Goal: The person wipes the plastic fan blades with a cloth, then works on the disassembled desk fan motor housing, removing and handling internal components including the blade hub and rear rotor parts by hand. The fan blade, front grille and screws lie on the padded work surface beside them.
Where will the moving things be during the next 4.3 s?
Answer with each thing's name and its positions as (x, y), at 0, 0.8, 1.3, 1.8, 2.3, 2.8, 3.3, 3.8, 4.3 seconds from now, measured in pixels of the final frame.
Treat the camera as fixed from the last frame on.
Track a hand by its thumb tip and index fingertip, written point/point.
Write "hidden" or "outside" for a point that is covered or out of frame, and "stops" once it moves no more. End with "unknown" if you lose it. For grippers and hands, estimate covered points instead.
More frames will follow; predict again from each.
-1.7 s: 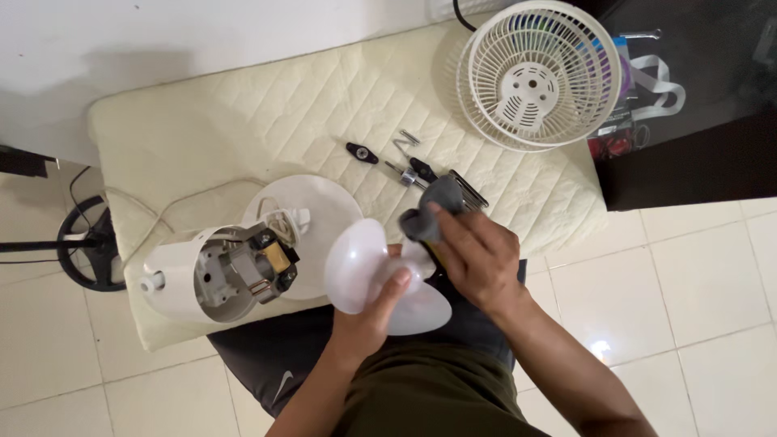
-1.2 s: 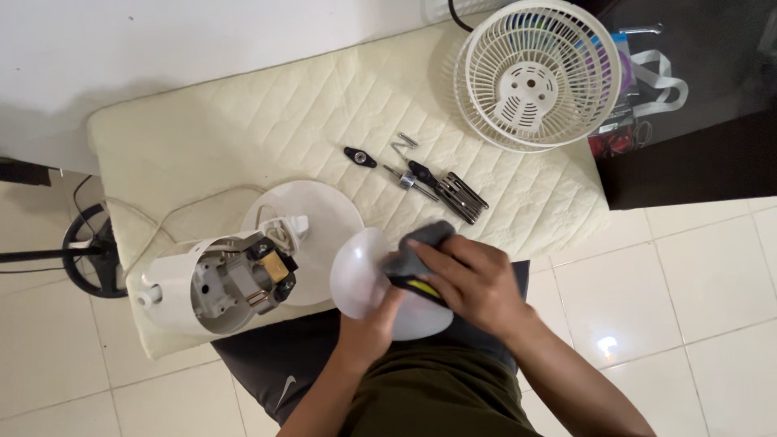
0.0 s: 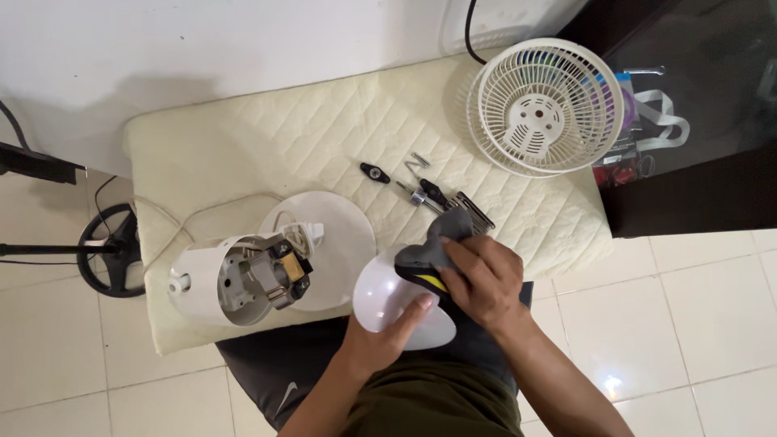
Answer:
translucent white fan blade: (403, 299) (396, 303) (400, 303) (408, 290) (414, 275) (440, 315) (406, 272) (405, 278) (391, 274)
gray cloth with yellow lining: (435, 250) (437, 281) (455, 276) (460, 263) (467, 260) (465, 279) (467, 262) (442, 258) (433, 267)
left hand: (430, 307)/(432, 291) (418, 311)/(411, 284) (418, 305)/(414, 284) (425, 286)/(420, 270) (425, 278)/(417, 254) (456, 327)/(443, 302) (419, 274)/(413, 272) (412, 275)/(408, 258) (400, 270)/(398, 253)
right hand: (442, 260)/(453, 241) (426, 283)/(438, 255) (463, 253)/(460, 250) (458, 248)/(461, 238) (461, 247)/(470, 230) (462, 266)/(461, 245) (481, 256)/(499, 236) (448, 254)/(451, 235) (437, 262)/(437, 246)

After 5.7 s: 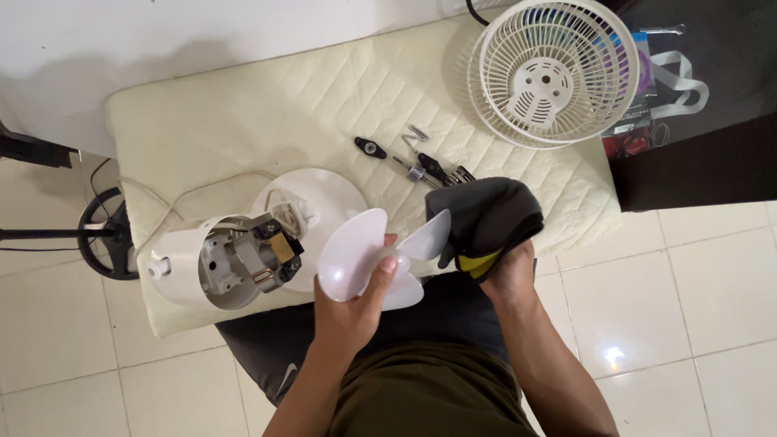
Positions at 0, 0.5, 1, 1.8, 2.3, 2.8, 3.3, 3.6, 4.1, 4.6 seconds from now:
translucent white fan blade: (386, 257) (384, 263) (388, 269) (384, 269) (387, 263) (391, 268) (387, 257) (436, 270) (427, 290) (393, 255)
gray cloth with yellow lining: (483, 222) (449, 241) (448, 240) (432, 241) (444, 235) (451, 251) (445, 235) (483, 223) (479, 213) (436, 245)
left hand: (391, 260)/(387, 240) (403, 271)/(400, 248) (392, 263)/(396, 251) (394, 264)/(393, 253) (397, 256)/(394, 249) (403, 261)/(400, 262) (385, 254)/(388, 251) (374, 297)/(406, 247) (425, 301)/(419, 292) (399, 257)/(396, 243)
right hand: (506, 216)/(487, 198) (475, 233)/(463, 202) (445, 230)/(445, 215) (423, 260)/(444, 204) (443, 237)/(446, 226) (439, 244)/(448, 234) (440, 239)/(446, 219) (484, 210)/(478, 210) (501, 195)/(515, 180) (429, 260)/(439, 240)

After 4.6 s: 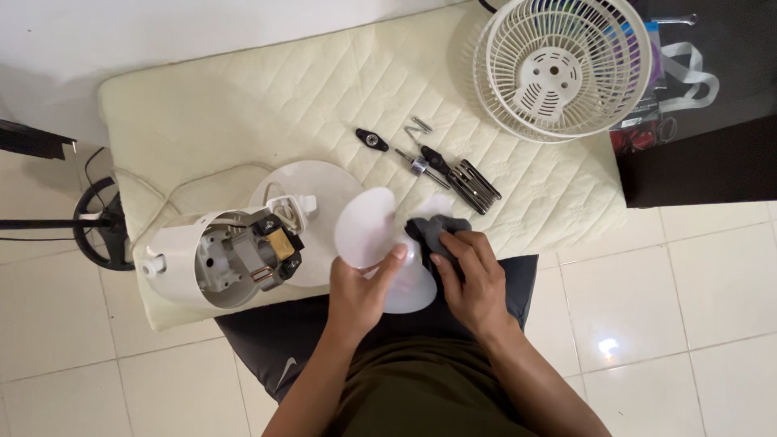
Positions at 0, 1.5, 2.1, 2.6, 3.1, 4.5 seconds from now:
translucent white fan blade: (396, 249) (408, 262) (401, 254) (376, 215) (395, 243) (396, 256)
gray cloth with yellow lining: (439, 239) (491, 201) (454, 225) (408, 255) (471, 208) (448, 225)
left hand: (402, 251)/(399, 237) (415, 270)/(410, 244) (410, 262)/(407, 247) (366, 231)/(382, 207) (383, 238)/(395, 221) (397, 264)/(399, 252)
right hand: (431, 255)/(442, 235) (506, 190)/(506, 170) (466, 214)/(464, 210) (400, 289)/(393, 274) (464, 249)/(461, 214) (437, 222)/(445, 202)

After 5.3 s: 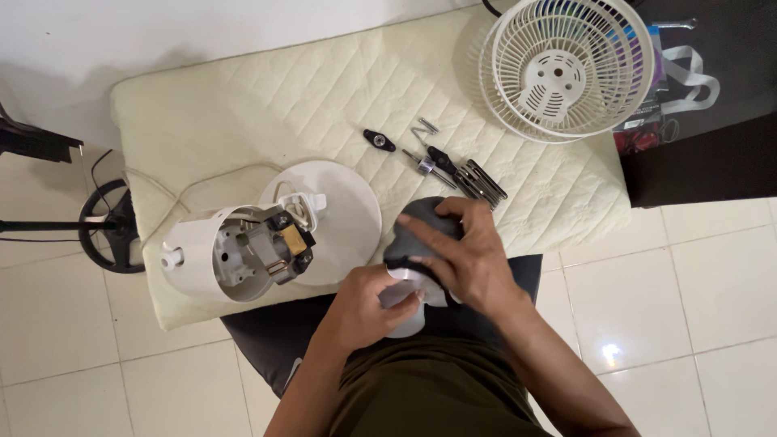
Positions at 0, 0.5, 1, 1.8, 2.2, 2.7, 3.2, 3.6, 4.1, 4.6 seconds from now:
translucent white fan blade: (410, 289) (402, 234) (421, 195) (440, 166) (408, 145) (356, 90) stops
gray cloth with yellow lining: (422, 238) (516, 184) (498, 196) (482, 185) (506, 162) (487, 175) (440, 205) (483, 196) (532, 168) (535, 172)
left hand: (419, 296)/(412, 286) (403, 256)/(396, 237) (411, 218)/(414, 217) (411, 214)/(372, 171) (379, 179)/(388, 172) (353, 124)/(352, 121) (420, 202)/(417, 195) (402, 196)/(398, 180) (393, 230)/(398, 219) (395, 250)/(399, 244)
right hand: (411, 256)/(406, 218) (532, 160)/(533, 153) (525, 185)/(503, 171) (486, 179)/(489, 160) (516, 149)/(511, 143) (534, 157)/(491, 145) (444, 208)/(453, 181) (508, 208)/(505, 181) (518, 214)/(509, 170) (451, 171)/(443, 147)

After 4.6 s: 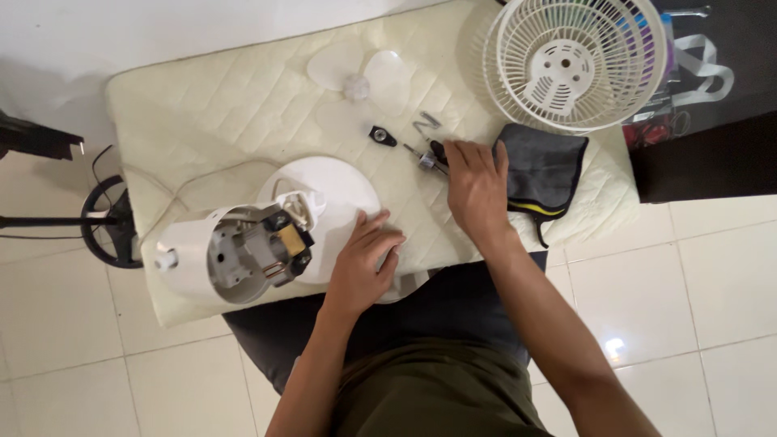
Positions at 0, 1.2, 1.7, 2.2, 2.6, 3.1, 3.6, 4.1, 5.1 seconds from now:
black bearing bracket: (382, 136) hidden (407, 193) (402, 202) stops
black bearing bracket: (438, 151) (457, 183) (452, 195) (445, 221) (356, 291) (308, 328) (281, 269) (253, 257) (248, 262)
left hand: (397, 248)/(400, 242) (390, 167)/(399, 141) (408, 219)/(418, 209) (406, 240)/(404, 219) (356, 312)/(356, 293) (317, 345)/(302, 338) (197, 292)/(154, 260) (170, 261)/(200, 215) (173, 267)/(203, 219)
right hand: (453, 168)/(446, 143) (453, 196)/(465, 176) (448, 215)/(458, 175) (447, 238)/(446, 197) (369, 311)/(354, 265) (320, 359)/(295, 303) (284, 306)/(272, 240) (264, 295)/(236, 230) (258, 298)/(231, 235)

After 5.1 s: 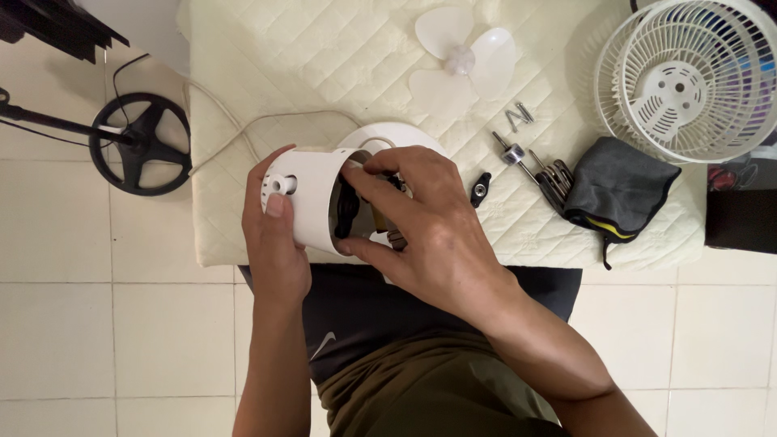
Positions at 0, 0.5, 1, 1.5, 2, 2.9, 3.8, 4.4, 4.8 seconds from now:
black bearing bracket: (347, 206) (349, 207) (347, 208) (349, 209) (451, 202) (362, 209) (346, 206) (345, 210) (449, 154)
right hand: (349, 248)/(350, 171) (351, 249)/(354, 171) (351, 251)/(353, 171) (350, 250)/(356, 167) (451, 258)/(451, 151) (364, 251)/(369, 163) (350, 246)/(349, 164) (348, 247)/(346, 172) (429, 200)/(463, 111)

